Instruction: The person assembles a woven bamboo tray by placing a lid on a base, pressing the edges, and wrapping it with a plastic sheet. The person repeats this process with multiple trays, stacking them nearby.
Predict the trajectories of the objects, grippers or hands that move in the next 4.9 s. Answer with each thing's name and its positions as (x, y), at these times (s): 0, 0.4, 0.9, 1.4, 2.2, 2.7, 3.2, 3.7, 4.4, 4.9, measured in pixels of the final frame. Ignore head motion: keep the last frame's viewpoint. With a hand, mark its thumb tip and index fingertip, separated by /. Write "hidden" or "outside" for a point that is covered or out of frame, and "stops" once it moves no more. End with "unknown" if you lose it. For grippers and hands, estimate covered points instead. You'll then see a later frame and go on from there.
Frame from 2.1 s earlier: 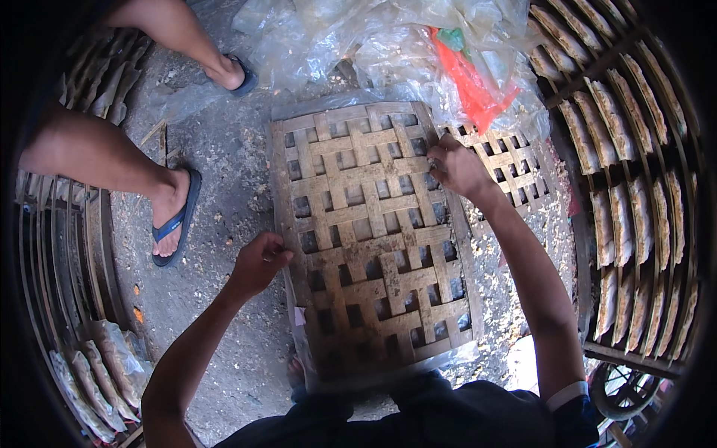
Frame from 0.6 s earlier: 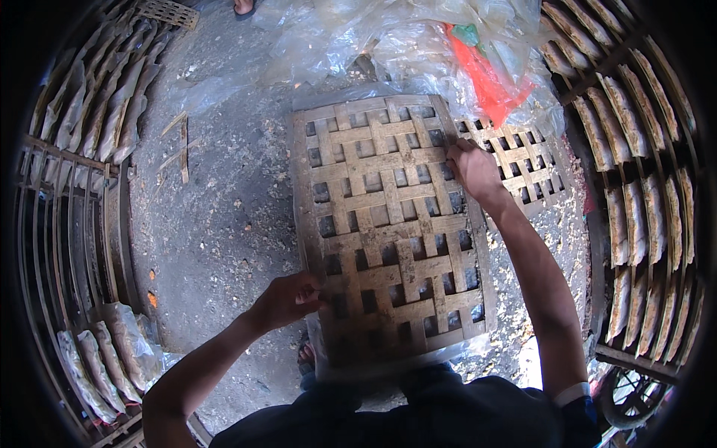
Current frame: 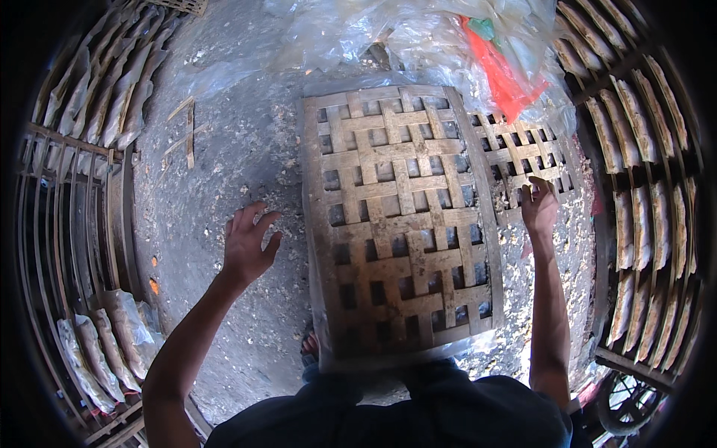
left hand: (278, 238)/(278, 218) (336, 247)/(328, 223) (332, 250)/(326, 237) (329, 249)/(324, 239) (322, 243)/(324, 236) (323, 243)/(325, 231) (301, 219)/(296, 217) (227, 213)/(223, 210) (303, 174)/(304, 150) (310, 166)/(309, 146)
right hand: (525, 186)/(531, 178) (469, 206)/(478, 185) (486, 210)/(485, 181) (473, 190)/(469, 169) (511, 186)/(511, 181) (491, 230)/(495, 208) (479, 227)/(479, 214) (501, 227)/(504, 227) (484, 233)/(492, 206) (475, 231)/(481, 204)

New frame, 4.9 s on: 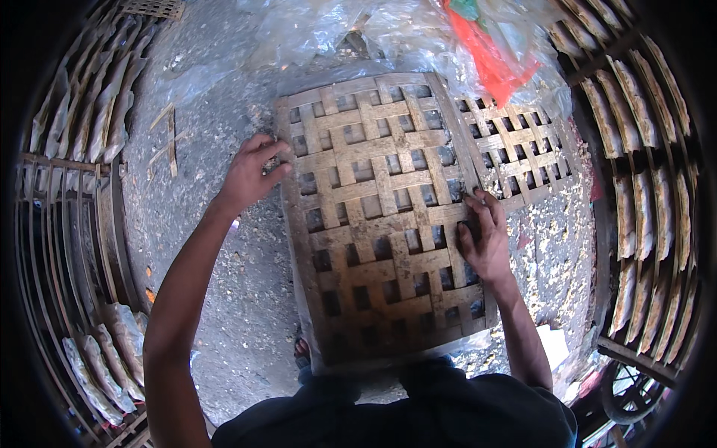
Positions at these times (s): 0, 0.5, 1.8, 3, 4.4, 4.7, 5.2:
left hand: (287, 167)/(285, 146) (289, 166)/(286, 151) (261, 175)/(260, 156) (271, 158)/(268, 159) (255, 200)/(256, 186) (322, 162)/(322, 143) (441, 163)/(436, 139)
right hand: (465, 225)/(470, 196) (467, 224)/(470, 199) (468, 223)/(469, 199) (470, 224)/(471, 200) (465, 226)/(465, 212) (463, 228)/(461, 212) (459, 233)/(459, 216)

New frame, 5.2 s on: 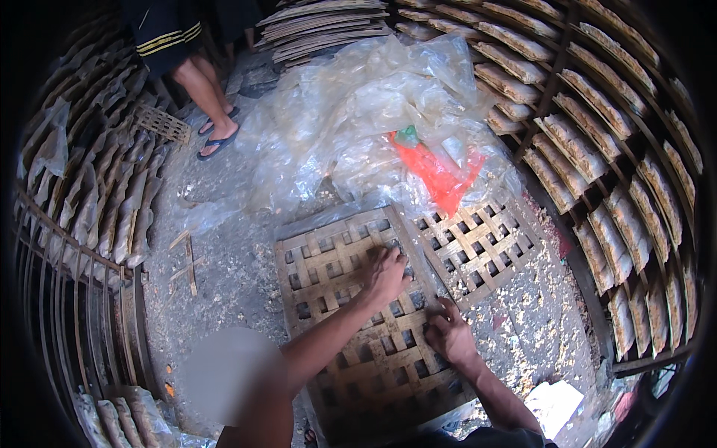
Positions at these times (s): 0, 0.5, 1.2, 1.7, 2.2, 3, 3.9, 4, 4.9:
left hand: (410, 278)/(404, 259) (411, 278)/(408, 269) (416, 275)/(409, 274) (282, 300)/(282, 299) (214, 338)/(213, 338) (239, 338)/(235, 335) (295, 335)/(285, 333) (293, 335)/(285, 334) (295, 311)/(296, 293)
right hand: (432, 331)/(429, 317) (435, 336)/(435, 326) (436, 333)/(435, 325) (441, 337)/(436, 325) (448, 320)/(446, 315) (437, 306)/(428, 296) (470, 289)/(468, 285) (470, 295)/(470, 289) (469, 315)/(481, 299)

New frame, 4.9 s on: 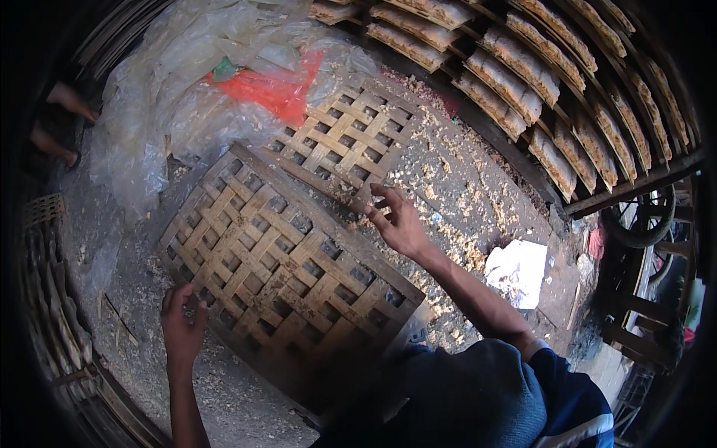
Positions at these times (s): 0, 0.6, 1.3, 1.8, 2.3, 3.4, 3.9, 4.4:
left hand: (199, 306)/(189, 288) (217, 326)/(201, 303) (218, 325)/(204, 304) stops
right hand: (366, 215)/(373, 191) (362, 263)/(335, 241) (346, 244)/(344, 240) (409, 214)/(397, 196) (367, 265)/(351, 249) (356, 265)/(348, 259) (356, 249)/(346, 243) (367, 184)/(366, 169)

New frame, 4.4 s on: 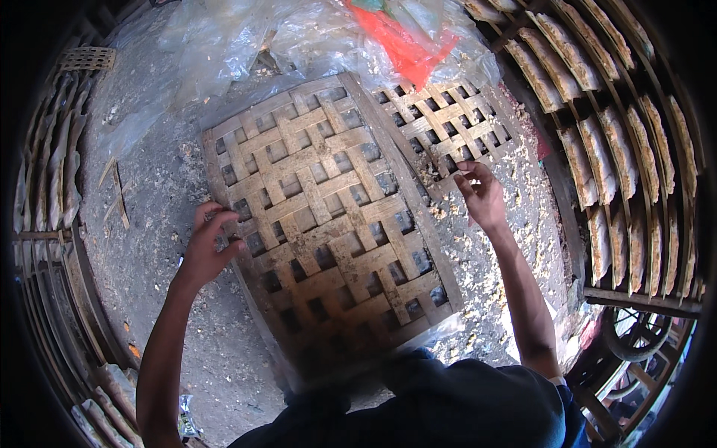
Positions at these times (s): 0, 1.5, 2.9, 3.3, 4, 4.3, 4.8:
right hand: (454, 179)/(459, 165) (428, 248)/(417, 223) (431, 220)/(446, 182) (439, 232)/(446, 203) (349, 349)/(326, 319) (361, 355)/(345, 342) (353, 366)/(353, 359)

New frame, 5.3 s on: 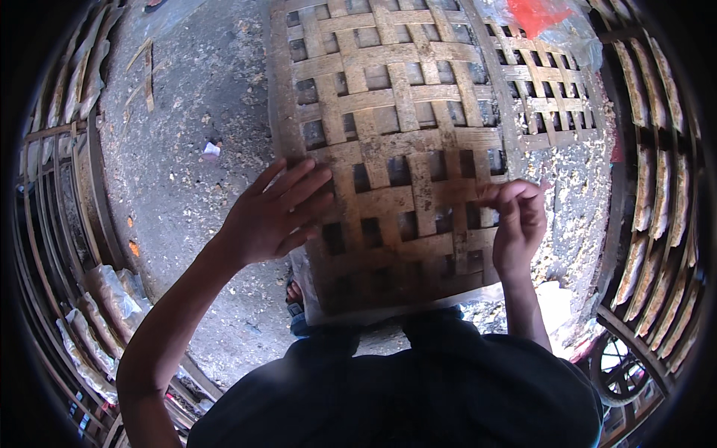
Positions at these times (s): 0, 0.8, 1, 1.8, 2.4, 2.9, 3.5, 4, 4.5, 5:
left hand: (312, 234)/(325, 200) (221, 161)/(221, 148) (233, 125)/(234, 113) (231, 147)/(229, 125) (285, 115)/(269, 85) (302, 85)/(293, 49) (187, 146)/(179, 122) (187, 133)/(180, 113) (194, 160)/(189, 140) (199, 153)/(199, 128)
right hand: (501, 206)/(505, 197) (508, 247)/(510, 227) (508, 245)/(510, 233) (552, 204)/(567, 195) (503, 157)/(507, 145) (503, 160)/(509, 146) (496, 158)/(498, 148) (503, 156)/(508, 143) outside outside

